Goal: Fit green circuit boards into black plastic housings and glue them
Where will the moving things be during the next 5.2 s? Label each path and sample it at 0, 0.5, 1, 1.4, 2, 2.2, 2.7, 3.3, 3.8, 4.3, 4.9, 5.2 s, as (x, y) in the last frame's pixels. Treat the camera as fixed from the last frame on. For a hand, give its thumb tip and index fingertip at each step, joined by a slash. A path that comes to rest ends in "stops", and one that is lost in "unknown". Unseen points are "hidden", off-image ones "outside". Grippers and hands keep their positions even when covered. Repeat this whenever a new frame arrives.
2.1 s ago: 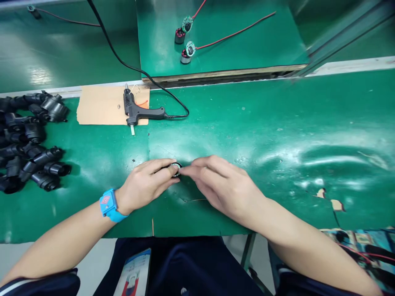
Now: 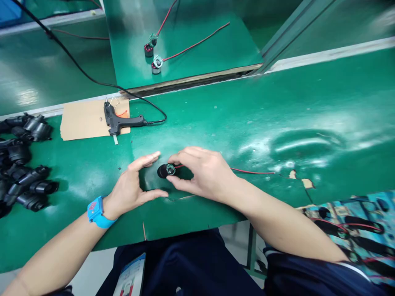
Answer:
black housing with fitted board and red wire: (167, 170) (227, 115) (235, 110) stops
green circuit board with coil and red wire: (157, 64) (157, 64) (157, 64) (156, 62) (147, 177) (148, 175) (150, 168) (155, 164) (144, 175) (147, 171) (144, 175) (146, 174)
left hand: (165, 196)/(154, 158) (160, 183)/(150, 152) (159, 183)/(155, 159) (157, 183)/(156, 161) (139, 176)/(145, 157) (126, 170)/(134, 153) (54, 144)/(42, 137) (149, 181)/(139, 171) (149, 179)/(141, 172) (152, 182)/(140, 172) (152, 182)/(140, 173) (151, 201)/(128, 160)
right hand: (170, 175)/(170, 164) (237, 113)/(237, 110) (205, 54)/(203, 51) (149, 73)/(151, 62) (148, 187)/(136, 166) (148, 182)/(140, 171) (150, 175)/(144, 165) (153, 171)/(149, 159) (144, 181)/(140, 169) (150, 176)/(147, 162) (140, 188)/(138, 167) (140, 183)/(138, 168)

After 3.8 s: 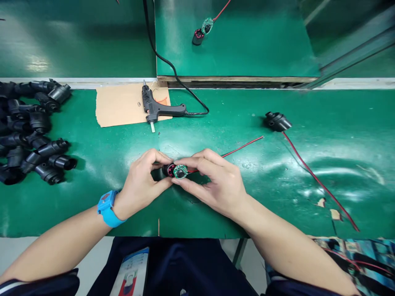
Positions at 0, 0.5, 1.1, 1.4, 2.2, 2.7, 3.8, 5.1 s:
black plastic housing: (162, 173) (167, 170) (167, 172) (174, 169) (172, 168) (174, 168) (174, 170) (176, 173)
left hand: (177, 175)/(170, 166) (180, 179)/(168, 166) (181, 180)/(168, 167) (181, 200)/(164, 151) (175, 179)/(170, 170) (174, 179)/(177, 172) (179, 179)/(175, 169) (181, 181)/(180, 177)
right hand: (176, 177)/(173, 163) (186, 174)/(182, 157) (168, 183)/(170, 160) (171, 179)/(172, 162) (183, 175)/(180, 152) (187, 167)/(184, 166) (185, 174)/(183, 163) (197, 175)/(190, 171)

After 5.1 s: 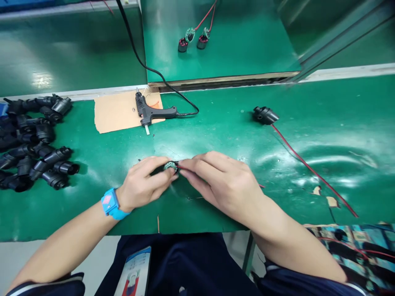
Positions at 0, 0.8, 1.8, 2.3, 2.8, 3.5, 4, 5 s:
black plastic housing: (169, 169) (200, 149) (237, 133) (258, 123) stops
green circuit board with coil and red wire: (203, 39) (203, 39) (202, 39) (184, 131) (173, 169) (180, 172) (191, 152) (176, 165)
black plastic housing: hidden hidden hidden hidden (60, 102) (77, 116) (157, 167) (158, 167)
left hand: (174, 176)/(173, 173) (175, 180)/(177, 160) (174, 183)/(180, 170) (167, 168)/(160, 141) (168, 181)/(159, 155) (87, 124)/(74, 113) (168, 169)/(161, 160) (175, 178)/(167, 164)
right hand: (187, 169)/(181, 167) (213, 158)/(211, 150) (196, 45)/(202, 29) (177, 137)/(183, 128) (174, 180)/(160, 159) (177, 178)/(166, 167) (187, 158)/(182, 144) (182, 167)/(177, 155)

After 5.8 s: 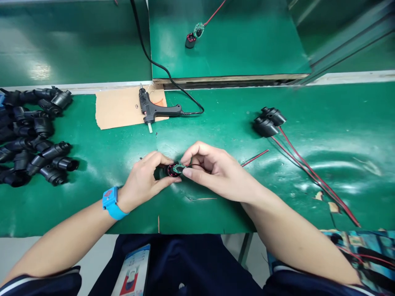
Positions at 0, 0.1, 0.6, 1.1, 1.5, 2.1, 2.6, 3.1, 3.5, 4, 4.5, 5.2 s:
green circuit board with coil and red wire: (177, 169) (176, 170) (173, 170) (175, 170) (176, 170) (173, 175) (176, 173) (219, 169) hidden hidden hidden hidden
black plastic housing: (165, 171) (166, 172) (168, 171) (174, 171) (175, 172) (172, 176) (176, 174) (218, 167) (279, 134) hidden hidden (262, 135)
green circuit board with coil and red wire: (194, 35) (194, 35) (194, 35) (194, 35) (194, 35) (194, 35) (194, 35) (194, 35) (194, 35) (194, 35) (195, 110) (181, 167)
left hand: (181, 179)/(172, 167) (181, 180)/(173, 167) (182, 178)/(173, 167) (179, 179)/(176, 175) (177, 178)/(175, 182) (174, 179)/(171, 187) (181, 183)/(179, 182) (208, 171)/(213, 160) (249, 150)/(266, 145) (193, 193)/(199, 186) (159, 149)/(169, 140) (179, 170)/(181, 156)
right hand: (183, 171)/(184, 167) (182, 170)/(177, 169) (179, 169)/(176, 163) (193, 170)/(190, 173) (192, 175)/(187, 168) (197, 191)/(195, 188) (210, 187)/(201, 178) (256, 186)/(244, 181) (284, 165)/(287, 155) (194, 52)/(206, 9) (180, 120)/(185, 106) (200, 160)/(182, 155)

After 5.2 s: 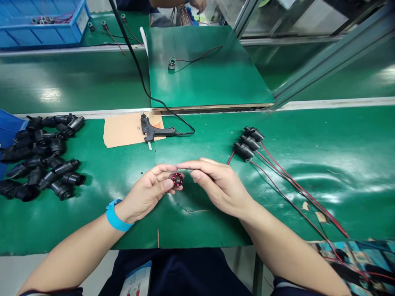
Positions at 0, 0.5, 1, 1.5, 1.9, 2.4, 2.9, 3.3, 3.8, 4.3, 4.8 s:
green circuit board with coil and red wire: (177, 178) (183, 178) (177, 176) (177, 172) (177, 172) (182, 181) (190, 181) (195, 173) (185, 184) (180, 185) (177, 178)
black plastic housing: hidden hidden hidden hidden hidden hidden (71, 181) (143, 176) (168, 185) (172, 188) (175, 182)
left hand: (175, 181)/(177, 169) (174, 179)/(176, 164) (174, 176)/(170, 162) (174, 177)/(170, 162) (174, 179)/(170, 163) (178, 185)/(172, 161) (70, 182)/(77, 172) (147, 182)/(152, 172) (178, 193)/(180, 180) (179, 196)/(184, 178) (179, 192)/(170, 174)
right hand: (191, 172)/(178, 168) (176, 188)/(173, 171) (179, 180)/(184, 180) (189, 175)/(180, 180) (179, 182)/(174, 181) (175, 193)/(174, 166) (181, 188)/(178, 174) (185, 178)/(183, 165) (177, 192)/(174, 175) (187, 177)/(178, 171) (184, 177)/(183, 179)

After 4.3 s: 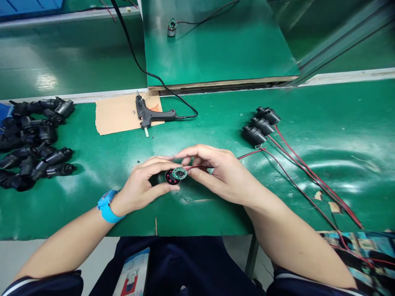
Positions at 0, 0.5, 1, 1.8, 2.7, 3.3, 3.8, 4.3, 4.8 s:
black plastic housing: (169, 177) (173, 171) (177, 171) (174, 172) (176, 172) (175, 176) (177, 175) (210, 152) (251, 122)
left hand: (177, 185)/(182, 166) (177, 181)/(167, 162) (179, 183)/(179, 173) (178, 184)/(174, 166) (178, 182)/(180, 176) (177, 184)/(180, 180) (178, 183)/(182, 183) (209, 160)/(215, 159) (211, 80)/(212, 35)
right hand: (185, 166)/(175, 159) (182, 166)/(181, 168) (186, 164)/(185, 167) (186, 169)/(183, 171) (188, 173)/(187, 173) (197, 178)/(192, 174) (202, 181)/(199, 182) (237, 161)/(228, 157) (234, 142)/(233, 125)

